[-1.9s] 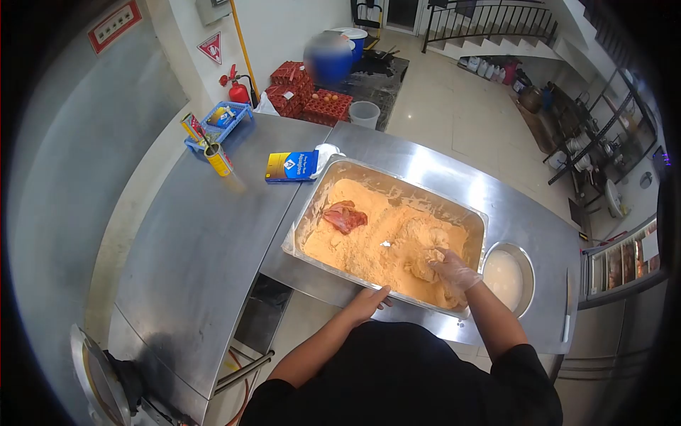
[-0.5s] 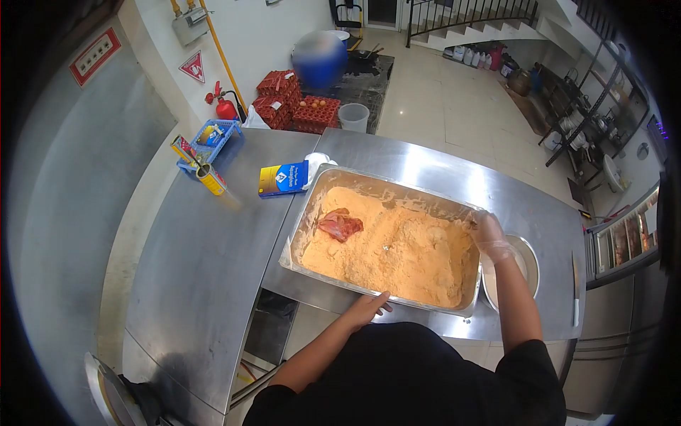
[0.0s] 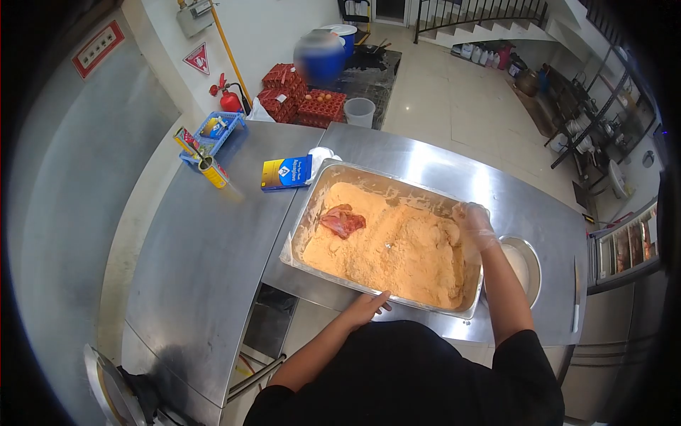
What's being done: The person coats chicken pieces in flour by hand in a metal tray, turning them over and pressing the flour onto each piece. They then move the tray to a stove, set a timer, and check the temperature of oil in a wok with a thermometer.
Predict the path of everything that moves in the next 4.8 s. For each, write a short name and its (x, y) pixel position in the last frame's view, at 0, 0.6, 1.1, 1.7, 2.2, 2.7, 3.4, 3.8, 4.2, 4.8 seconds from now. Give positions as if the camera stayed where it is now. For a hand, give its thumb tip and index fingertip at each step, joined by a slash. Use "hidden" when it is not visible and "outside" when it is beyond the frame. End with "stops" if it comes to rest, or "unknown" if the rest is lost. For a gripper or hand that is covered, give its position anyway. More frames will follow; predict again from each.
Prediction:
small flour-coated chicken piece: (461, 214) (431, 275) (453, 228) (473, 221) (464, 233) (468, 229) (466, 229) (460, 233) (461, 228) (463, 226)
right hand: (458, 212)/(458, 212) (431, 282)/(422, 275) (449, 234)/(450, 229) (471, 223)/(471, 216) (478, 222)/(477, 222) (434, 246)/(450, 241) (465, 232)/(466, 228) (473, 232)/(472, 228) (468, 228)/(467, 225) (454, 248)/(458, 238)

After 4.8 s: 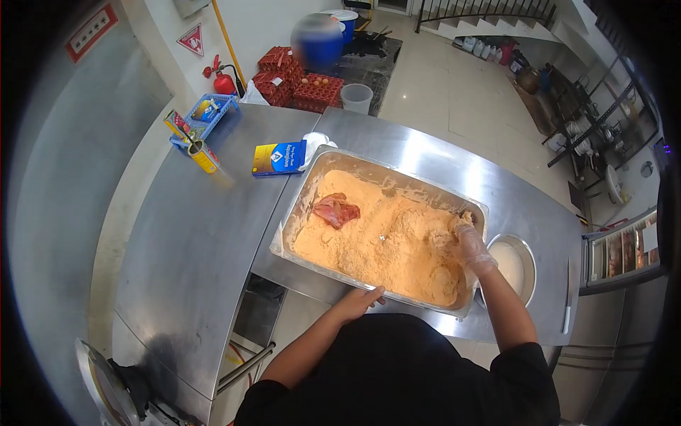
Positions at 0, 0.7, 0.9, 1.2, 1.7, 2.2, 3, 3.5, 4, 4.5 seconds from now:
medium flour-coated chicken piece: (443, 244) (417, 275) (408, 276) (416, 272) (450, 237) (454, 237) (455, 269) (449, 258) (434, 263) (421, 286)
right hand: (452, 244)/(456, 234) (408, 283)/(421, 266) (396, 287)/(409, 269) (411, 281)/(414, 262) (440, 248)/(442, 235) (450, 237)/(451, 234) (456, 281)/(456, 264) (447, 259)/(456, 258) (432, 260)/(434, 252) (414, 292)/(427, 284)

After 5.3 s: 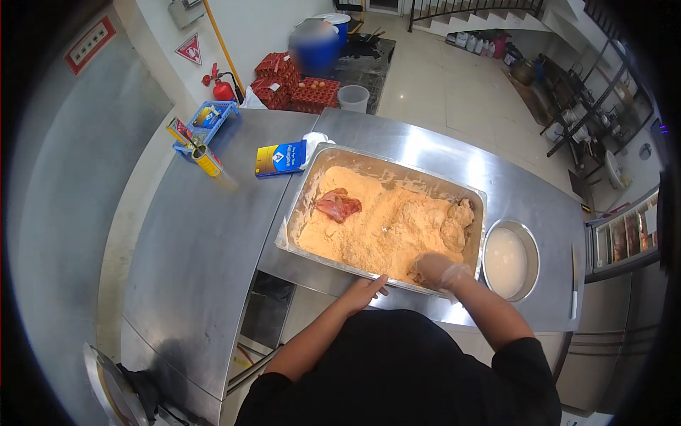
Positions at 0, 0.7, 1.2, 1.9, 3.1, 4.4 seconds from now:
medium flour-coated chicken piece: (421, 273) (442, 249) (452, 245) (444, 249) stops
large flour-coated chicken piece: (420, 215) (420, 215) (420, 215) (420, 215) (420, 215) (413, 200)
right hand: (421, 279)/(421, 273) (452, 233)/(446, 228) (456, 242)/(463, 243) (450, 207)/(458, 205) (466, 224)/(470, 216) (412, 213)/(422, 182)

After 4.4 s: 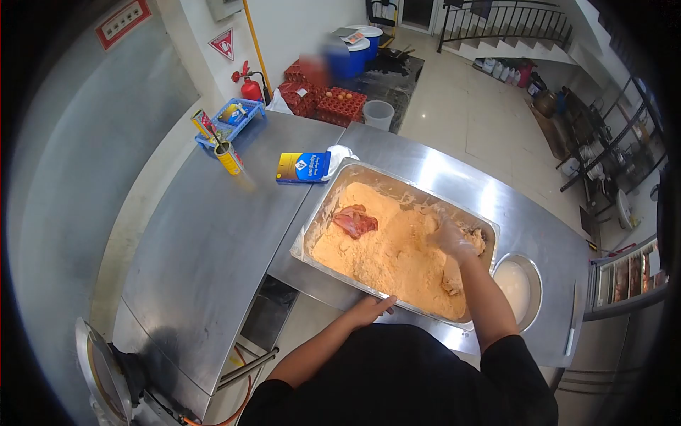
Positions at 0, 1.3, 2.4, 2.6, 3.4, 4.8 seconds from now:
large flour-coated chicken piece: (430, 226) (434, 241) (457, 232) (448, 238) (418, 263) (426, 268)
right hand: (427, 238)/(440, 209) (433, 240)/(434, 236) (463, 228)/(462, 218) (460, 234)/(463, 225) (438, 270)/(435, 261) (440, 249)/(434, 240)

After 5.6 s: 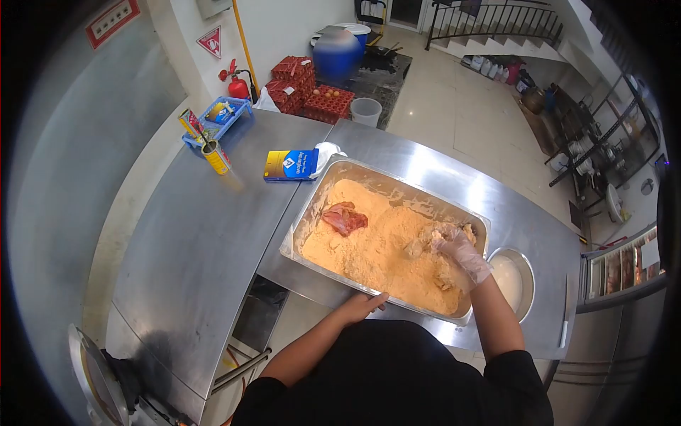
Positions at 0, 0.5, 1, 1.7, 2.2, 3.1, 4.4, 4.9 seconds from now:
large flour-coated chicken piece: (427, 242) (422, 241) (405, 270) (439, 239) (433, 238) (364, 266) (423, 242) (427, 241)
right hand: (433, 243)/(430, 233) (416, 251)/(413, 247) (419, 284)/(413, 279) (455, 238)/(455, 232) (458, 228)/(460, 217) (369, 278)/(366, 252) (428, 248)/(430, 243) (436, 248)/(440, 236)

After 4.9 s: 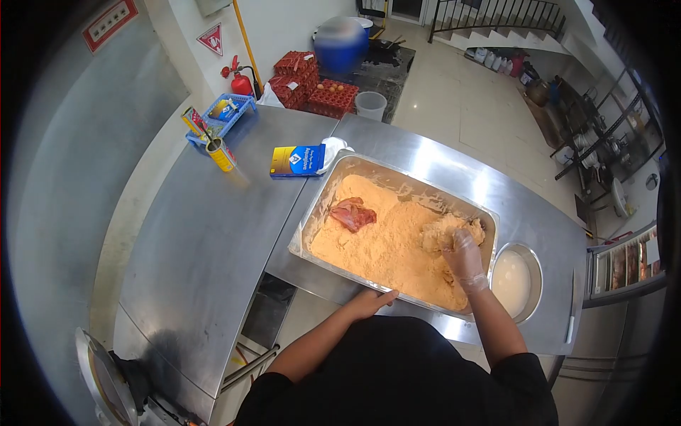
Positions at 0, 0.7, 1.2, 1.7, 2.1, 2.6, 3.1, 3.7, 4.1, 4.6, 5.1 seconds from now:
large flour-coated chicken piece: (437, 236) (418, 247) (432, 237) (426, 268) (429, 256) (419, 254) (437, 233) (433, 256) (425, 257) (420, 258) (450, 251)
left hand: (397, 293)/(393, 298) (398, 292)/(395, 297) (397, 293)/(393, 303) (396, 293)/(394, 300) (397, 292)/(390, 303) (397, 292)/(393, 299) (398, 291)/(393, 302) (399, 292)/(394, 303) (372, 289)/(380, 295) (301, 313)/(313, 312) (284, 331)/(289, 331)
right hand: (446, 243)/(451, 231) (417, 246)/(428, 240) (428, 238)/(429, 237) (428, 265)/(430, 254) (437, 253)/(442, 242) (422, 242)/(417, 242) (448, 249)/(450, 239) (451, 257)/(458, 253) (424, 262)/(437, 256) (423, 261)/(431, 256) (488, 231)/(491, 225)

